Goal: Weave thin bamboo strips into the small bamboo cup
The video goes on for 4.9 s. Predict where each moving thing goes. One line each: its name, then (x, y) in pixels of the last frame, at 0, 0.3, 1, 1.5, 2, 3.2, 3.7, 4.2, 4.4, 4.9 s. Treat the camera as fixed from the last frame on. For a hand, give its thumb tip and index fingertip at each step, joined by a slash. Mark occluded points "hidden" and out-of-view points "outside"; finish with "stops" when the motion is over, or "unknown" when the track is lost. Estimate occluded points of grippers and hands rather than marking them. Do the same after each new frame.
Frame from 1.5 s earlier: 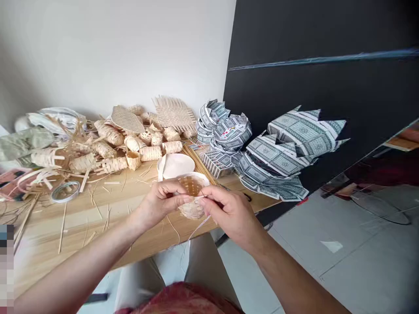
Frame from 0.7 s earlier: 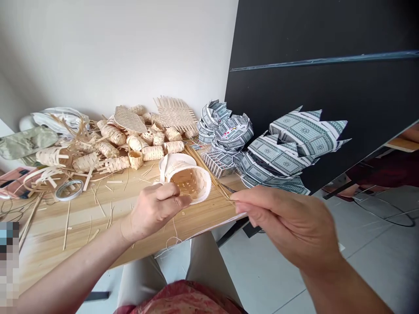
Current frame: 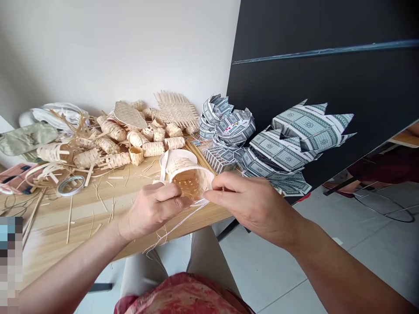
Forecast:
small woven bamboo cup: (192, 185) (195, 186) (204, 193) (200, 189) (194, 178) (162, 155) (166, 157) (184, 168) (188, 172) (191, 176)
thin white binding strand: (178, 226) (179, 225) (186, 231) (183, 226) (176, 221) hidden hidden (179, 210) (192, 210) (193, 215)
left hand: (184, 200)/(189, 203) (190, 205)/(193, 205) (202, 203)/(207, 208) (199, 199)/(204, 204) (191, 191)/(199, 190) (167, 169)/(173, 166) (168, 166)/(174, 164) (172, 169)/(174, 170) (180, 176)/(181, 177) (190, 180)/(191, 185)
right hand: (226, 188)/(212, 201) (224, 189)/(210, 203) (214, 189)/(214, 202) (204, 188)/(207, 201) (203, 181)/(199, 185) unknown

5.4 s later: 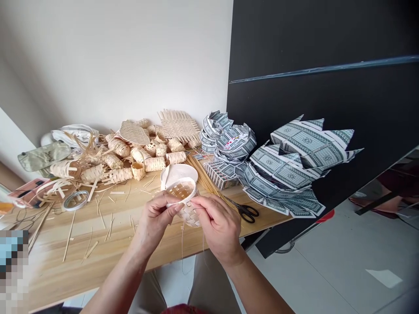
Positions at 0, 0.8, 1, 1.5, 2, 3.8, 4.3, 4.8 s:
small woven bamboo cup: (184, 199) (182, 198) (182, 199) (185, 213) (170, 190) (137, 173) (135, 172) (170, 194)
thin white binding strand: (183, 243) (181, 241) (181, 241) (214, 232) (211, 196) (214, 217) (197, 226) (168, 241)
left hand: (183, 202)/(185, 207) (183, 203)/(183, 210) (183, 203)/(183, 209) (174, 204)/(175, 205) (172, 204)/(181, 201) (144, 186)/(150, 179) (140, 185)/(146, 179) (159, 193)/(159, 196)
right hand: (197, 199)/(189, 201) (193, 208)/(192, 209) (193, 211)/(192, 219) (221, 203)/(228, 213) (243, 189)/(244, 194) (254, 239)/(262, 263) unknown

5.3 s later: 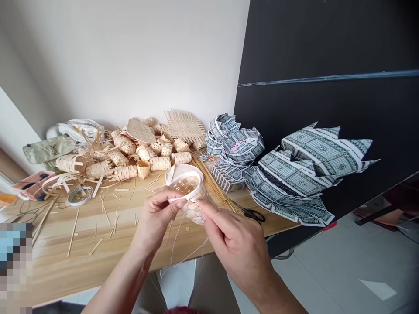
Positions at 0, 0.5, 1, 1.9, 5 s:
small woven bamboo cup: (190, 195) (192, 196) (191, 192) (193, 193) (193, 212)
thin white binding strand: (191, 254) (191, 256) (187, 259) (200, 247) hidden
left hand: (185, 199)/(187, 200) (188, 201)/(189, 204) (192, 203)/(194, 205) (192, 210)/(199, 208) (193, 219)/(191, 226)
right hand: (210, 210)/(194, 202) (212, 212)/(196, 202) (215, 214)/(199, 204) (212, 220)/(207, 223) unknown

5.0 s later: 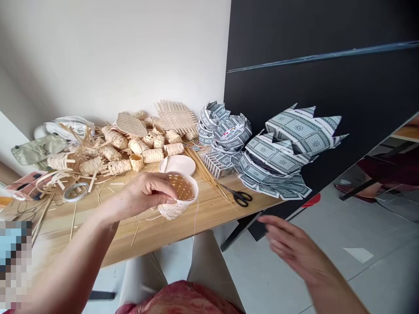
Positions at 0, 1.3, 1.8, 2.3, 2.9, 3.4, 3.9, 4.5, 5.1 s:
small woven bamboo cup: (178, 194) (178, 211) (180, 211) (187, 200) (181, 197) (182, 196) (182, 196) (185, 210) (188, 210)
thin white binding strand: hidden hidden hidden hidden (185, 226) (185, 224) (186, 224) (193, 231) (194, 233)
left hand: (178, 199)/(178, 205) (177, 207)/(176, 206) (182, 205)/(179, 209) (173, 213)/(178, 221) (170, 214)/(174, 218) (170, 213)/(174, 218) (170, 212)/(175, 217) (183, 215)/(187, 223) (185, 214)/(191, 223)

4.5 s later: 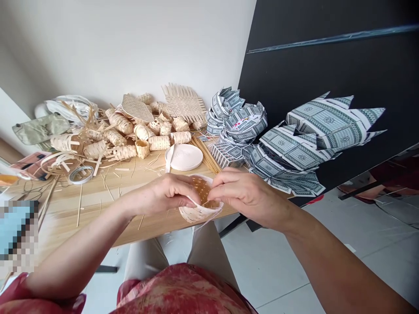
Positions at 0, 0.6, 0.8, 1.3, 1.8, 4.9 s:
small woven bamboo cup: (200, 200) (202, 200) (202, 200) (199, 197) (196, 192) (179, 153)
thin white binding strand: (208, 221) (208, 223) (208, 223) (206, 222) (205, 217) (191, 196)
left hand: (199, 204)/(201, 213) (200, 204)/(205, 213) (200, 203)/(206, 213) (200, 201)/(205, 209) (196, 199)/(202, 205) (181, 169)/(189, 166)
right hand: (212, 192)/(209, 204) (211, 193)/(208, 204) (210, 192)/(207, 204) (203, 195)/(204, 207) (199, 193)/(204, 205) (201, 224)/(203, 234)

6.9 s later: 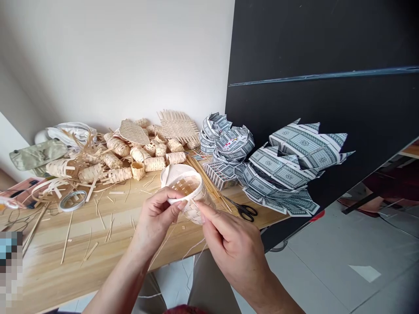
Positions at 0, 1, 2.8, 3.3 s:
small woven bamboo cup: (188, 196) (187, 191) (188, 224) (151, 202)
left hand: (186, 201)/(185, 205) (187, 209)/(194, 209) (183, 231)/(185, 242) (152, 205)/(152, 210)
right hand: (210, 214)/(191, 202) (204, 215)/(201, 224) unknown

